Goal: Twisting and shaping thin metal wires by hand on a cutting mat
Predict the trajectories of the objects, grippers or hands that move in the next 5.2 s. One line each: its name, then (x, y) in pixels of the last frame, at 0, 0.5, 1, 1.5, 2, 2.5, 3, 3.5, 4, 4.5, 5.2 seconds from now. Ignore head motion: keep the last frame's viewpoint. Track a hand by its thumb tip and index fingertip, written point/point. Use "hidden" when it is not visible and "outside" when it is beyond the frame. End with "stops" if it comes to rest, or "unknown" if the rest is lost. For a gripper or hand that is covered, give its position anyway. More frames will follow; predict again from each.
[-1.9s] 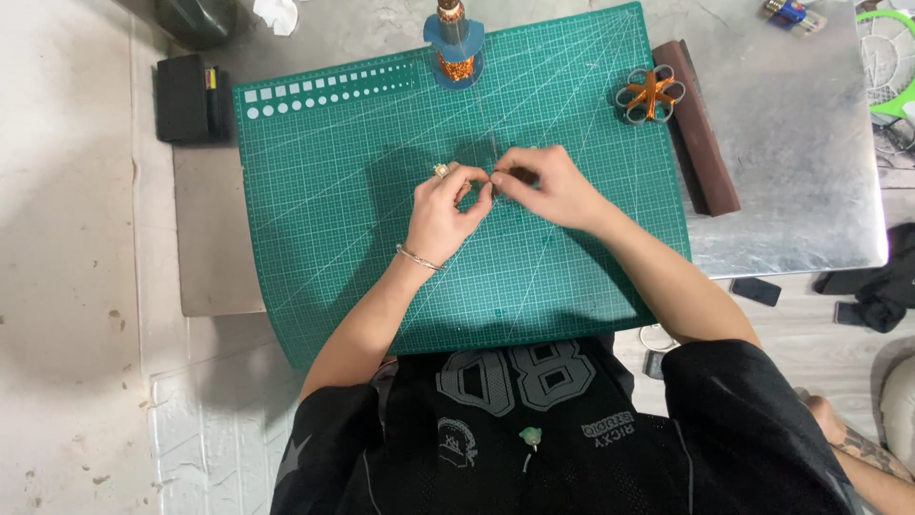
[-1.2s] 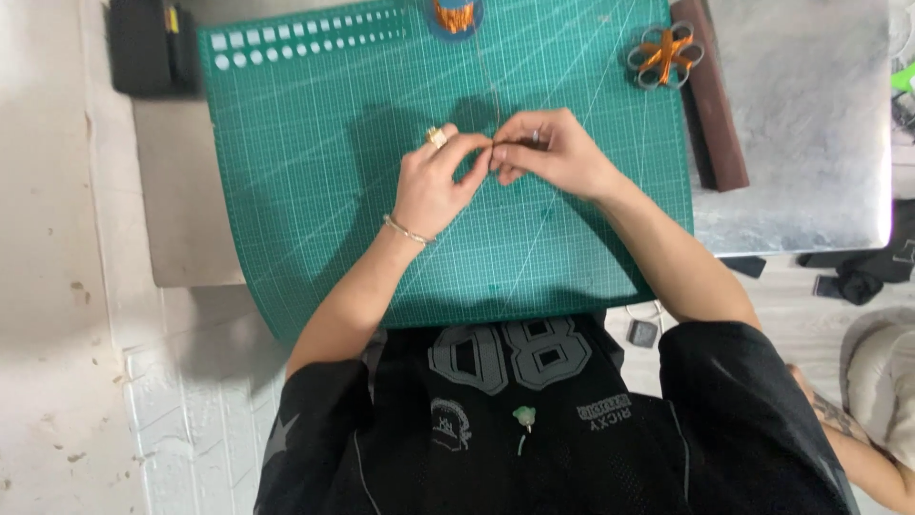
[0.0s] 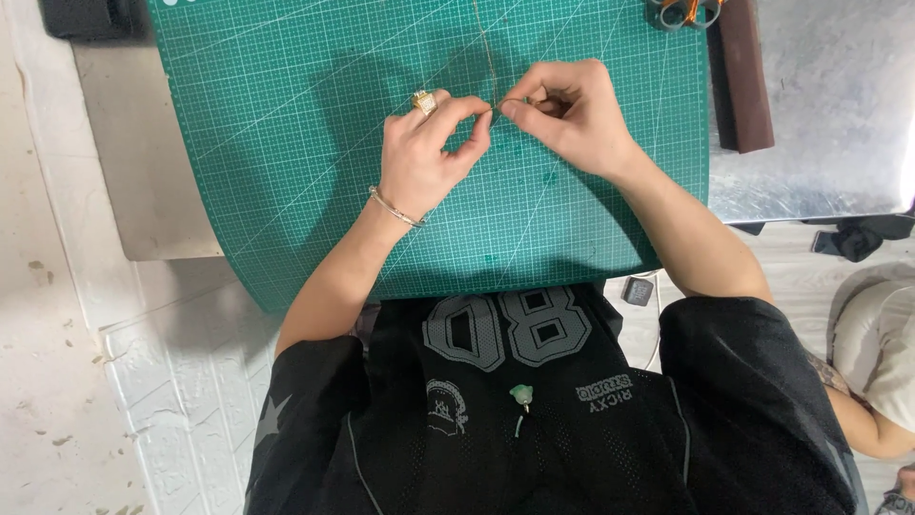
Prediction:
thin copper wire strands: (489, 57) (488, 46) (471, 39) (464, 36) (464, 27) (469, 31) (470, 34) (467, 34) (466, 36) (480, 44) (491, 43)
left hand: (486, 109)/(484, 109) (480, 107)/(480, 103) (462, 91)/(463, 92) (427, 68)/(434, 71) (430, 61)/(436, 62) (471, 98)/(454, 88) (489, 98)/(487, 75) (482, 89)/(485, 65) (478, 90)/(471, 85) (487, 105)/(498, 96) (483, 98)/(492, 88)
right hand: (502, 104)/(507, 116) (509, 96)/(516, 108) (523, 87)/(520, 90) (543, 66)/(539, 67) (555, 46)/(554, 68) (524, 94)/(524, 94) (504, 102)/(501, 95) (508, 103)/(499, 91) (509, 94)/(504, 83) (501, 103)/(494, 103) (504, 102)/(494, 103)

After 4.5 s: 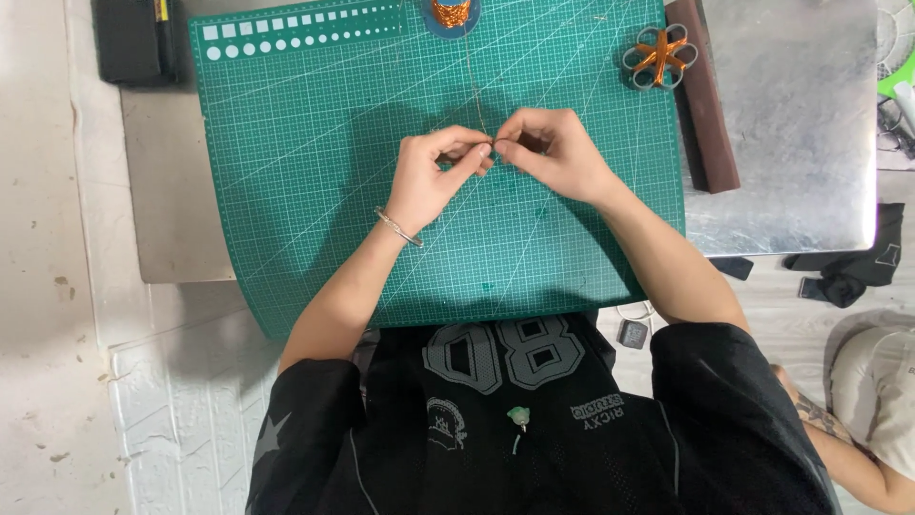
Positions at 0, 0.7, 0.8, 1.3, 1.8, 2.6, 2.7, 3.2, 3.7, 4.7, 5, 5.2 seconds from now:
thin copper wire strands: (479, 100) (488, 100) (491, 101) (484, 96) (472, 95) (466, 92) (465, 94) (457, 99) (452, 95) (458, 96) stops
left hand: (485, 150)/(495, 142) (482, 144)/(490, 136) (481, 142)/(492, 137) (484, 145)/(489, 132) (485, 146)/(488, 135) (473, 136)/(474, 136) (470, 137)/(470, 137) (476, 137)/(483, 125) (477, 148)/(482, 125) (474, 142)/(478, 131) (442, 111)/(434, 87) (434, 105)/(416, 85)
right hand: (497, 149)/(491, 149) (499, 148)/(491, 148) (498, 149)/(490, 151) (495, 154)/(484, 149) (493, 148)/(479, 146) (496, 132)/(486, 136) (493, 139)/(485, 142) (488, 155)/(480, 156) (488, 155)/(479, 157) (511, 115)/(507, 149) (527, 98)/(524, 90) (517, 120)/(523, 86)

